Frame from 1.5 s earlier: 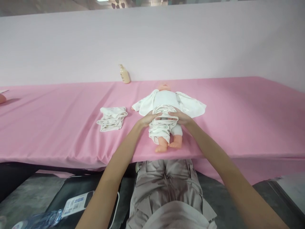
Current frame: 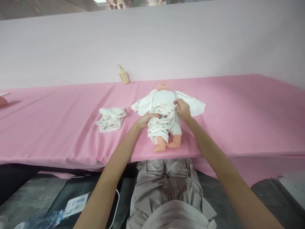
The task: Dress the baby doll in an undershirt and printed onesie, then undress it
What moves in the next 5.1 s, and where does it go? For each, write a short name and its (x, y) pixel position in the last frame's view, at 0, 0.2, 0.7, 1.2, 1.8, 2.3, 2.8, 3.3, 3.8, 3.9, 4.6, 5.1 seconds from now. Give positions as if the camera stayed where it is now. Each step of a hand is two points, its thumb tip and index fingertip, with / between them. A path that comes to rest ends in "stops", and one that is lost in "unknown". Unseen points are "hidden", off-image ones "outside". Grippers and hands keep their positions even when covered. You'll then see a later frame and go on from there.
white printed baby pants: (161, 123) (160, 123) (157, 121) (164, 128) (161, 127) (160, 122) (166, 122) (165, 122) (168, 122) (169, 122) (169, 127) (169, 126)
left hand: (160, 115)/(159, 117) (159, 114)/(158, 117) (157, 111)/(160, 110) (167, 124)/(166, 121) (157, 117)/(153, 116) (154, 108)/(149, 109) (161, 123)/(162, 114) (163, 117)/(164, 114) (171, 127)/(173, 125) (175, 134)/(179, 130) (160, 110)/(162, 107) (164, 114)/(163, 119)
right hand: (177, 105)/(172, 104) (179, 108)/(174, 106) (170, 115)/(168, 108) (168, 110)/(171, 102) (168, 112)/(168, 105) (168, 113)/(168, 106) (170, 110)/(168, 106) (165, 112)/(165, 109) (172, 109)/(173, 112) (173, 108)/(176, 110) (178, 108)/(177, 106) (175, 111)/(172, 105)

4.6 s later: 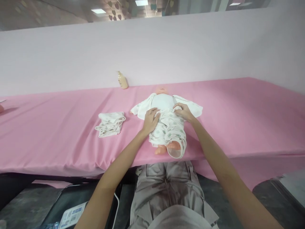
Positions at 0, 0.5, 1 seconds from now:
left hand: (159, 113)/(161, 110) (163, 117)/(162, 122) (163, 119)/(161, 118)

